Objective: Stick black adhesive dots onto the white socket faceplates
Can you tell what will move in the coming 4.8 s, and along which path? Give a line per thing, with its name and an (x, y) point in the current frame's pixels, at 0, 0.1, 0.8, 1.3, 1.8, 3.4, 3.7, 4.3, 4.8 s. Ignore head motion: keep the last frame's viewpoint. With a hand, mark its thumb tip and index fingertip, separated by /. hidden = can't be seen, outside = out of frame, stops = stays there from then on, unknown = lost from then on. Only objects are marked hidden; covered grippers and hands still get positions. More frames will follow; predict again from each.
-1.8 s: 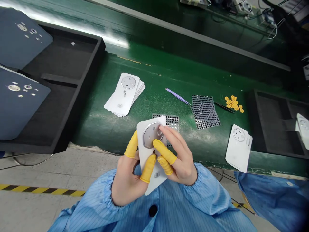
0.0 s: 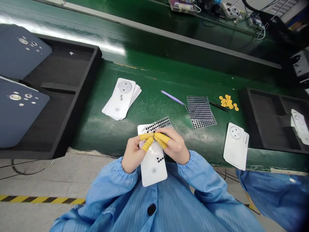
white faceplate with round silver module: (153, 156) (150, 155) (148, 154) (149, 155) (154, 155) (235, 146) stops
white faceplate with round silver module: (120, 99) (120, 99) (120, 99) (120, 99) (120, 99) hidden (143, 135) (149, 135) (124, 136)
partly used clear sheet of black adhesive dots: (158, 132) (158, 132) (166, 123) (166, 123) (166, 123) (159, 132) (160, 131) (157, 137) (166, 134)
left hand: (156, 139)/(157, 137) (156, 141)/(156, 137) (146, 152)/(141, 136) (143, 154)/(145, 150) (153, 150)/(149, 134) unknown
right hand: (159, 141)/(154, 137) (157, 140)/(153, 137) (153, 144)/(144, 138) (150, 155)/(145, 142) (158, 144)/(163, 124) (156, 134)/(154, 128) (160, 139)/(156, 133) (158, 135)/(153, 132) (160, 131)/(156, 128)

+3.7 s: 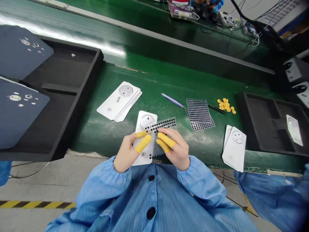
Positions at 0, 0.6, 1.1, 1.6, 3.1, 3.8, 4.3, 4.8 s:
white faceplate with round silver module: (144, 137) (150, 138) (126, 139) (142, 148) (149, 153) (141, 144) (135, 131) (137, 129)
partly used clear sheet of black adhesive dots: (161, 133) (158, 139) (177, 132) stops
left hand: (152, 137)/(151, 134) (152, 142)/(157, 136) (131, 141)/(108, 117) (150, 158)/(136, 131) unknown
right hand: (160, 141)/(157, 135) (159, 137)/(154, 134) (161, 133)/(157, 130) (154, 149)/(147, 144) (159, 158)/(149, 139) (165, 138)/(161, 123) (180, 119)/(177, 107) (172, 100)/(170, 98)

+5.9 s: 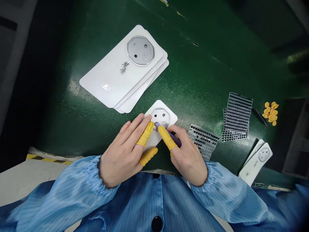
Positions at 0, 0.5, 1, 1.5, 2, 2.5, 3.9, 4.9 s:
purple tweezers: (169, 134) (170, 136) (174, 121) (173, 126) (169, 126) (169, 123) (180, 123) (171, 131)
left hand: (153, 147)/(151, 129) (153, 145)/(151, 132) (154, 146)/(146, 139) (156, 143)/(150, 129) (155, 141)/(150, 127) (157, 142)/(151, 131) (159, 141)/(156, 121) (155, 140)/(153, 126)
right hand: (173, 142)/(162, 132) (172, 142)/(162, 135) (184, 135)/(171, 129) (174, 134)/(158, 127) (172, 133)/(158, 129) (180, 135)/(165, 127) (184, 130)/(177, 115) (174, 137)/(162, 126)

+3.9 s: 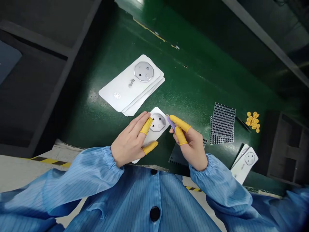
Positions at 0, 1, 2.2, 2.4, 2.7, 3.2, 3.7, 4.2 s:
white faceplate with round silver module: (151, 133) (153, 132) (154, 129) (152, 131) (149, 138) (145, 139) (141, 138) (141, 137)
purple tweezers: (172, 125) (166, 133) (189, 113) (198, 107) (192, 131) (163, 140) (173, 147) (173, 148)
left hand: (156, 141)/(153, 123) (152, 139)/(151, 128) (156, 139)/(157, 110) (156, 141)/(158, 112) (146, 149)/(159, 130) (145, 148)/(154, 138) (146, 149)/(156, 140) (148, 150)/(155, 138)
right hand: (175, 131)/(170, 119) (168, 137)/(159, 128) (187, 120)/(190, 108) (196, 115)/(200, 103) (192, 141)/(192, 129) (174, 153)/(161, 148) (176, 155)/(164, 153) (173, 152)/(162, 149)

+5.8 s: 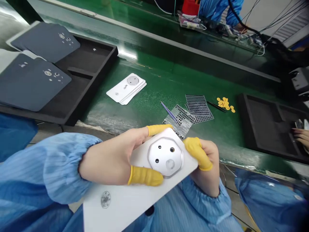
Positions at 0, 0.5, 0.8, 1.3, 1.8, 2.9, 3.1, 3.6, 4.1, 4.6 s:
white faceplate with round silver module: (138, 179) (150, 159) (159, 144) (167, 140) hidden (224, 140) stops
white faceplate with round silver module: (125, 88) (125, 88) (125, 88) (125, 88) (124, 84) (146, 126) stops
purple tweezers: (170, 113) (170, 113) (170, 113) (170, 113) (170, 113) (164, 107) (164, 106) (154, 116) (158, 120) (156, 126)
left hand: (171, 167)/(176, 137) (167, 140)/(168, 131) (168, 127)/(164, 117) (172, 122)/(170, 118) (127, 88)/(116, 74) (144, 127)/(139, 130) (146, 128)/(141, 129) (146, 129)/(143, 125) (145, 129)/(143, 122) (145, 130)/(145, 121)
right hand: (185, 144)/(186, 163) (171, 129)/(171, 137) (166, 129)/(168, 120) (166, 130)/(169, 126) unknown

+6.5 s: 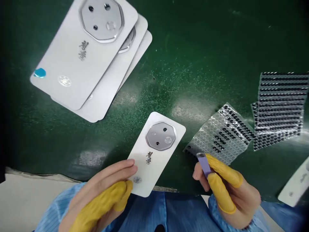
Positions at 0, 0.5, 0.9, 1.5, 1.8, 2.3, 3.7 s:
purple tweezers: (205, 166) (206, 166) (166, 154) (162, 153) (178, 158) (225, 173) hidden
right hand: (212, 178)/(203, 164) (209, 177)/(197, 174) (188, 180)/(170, 169) (186, 177)/(176, 182) (184, 176)/(178, 185) (222, 184)/(228, 160) unknown

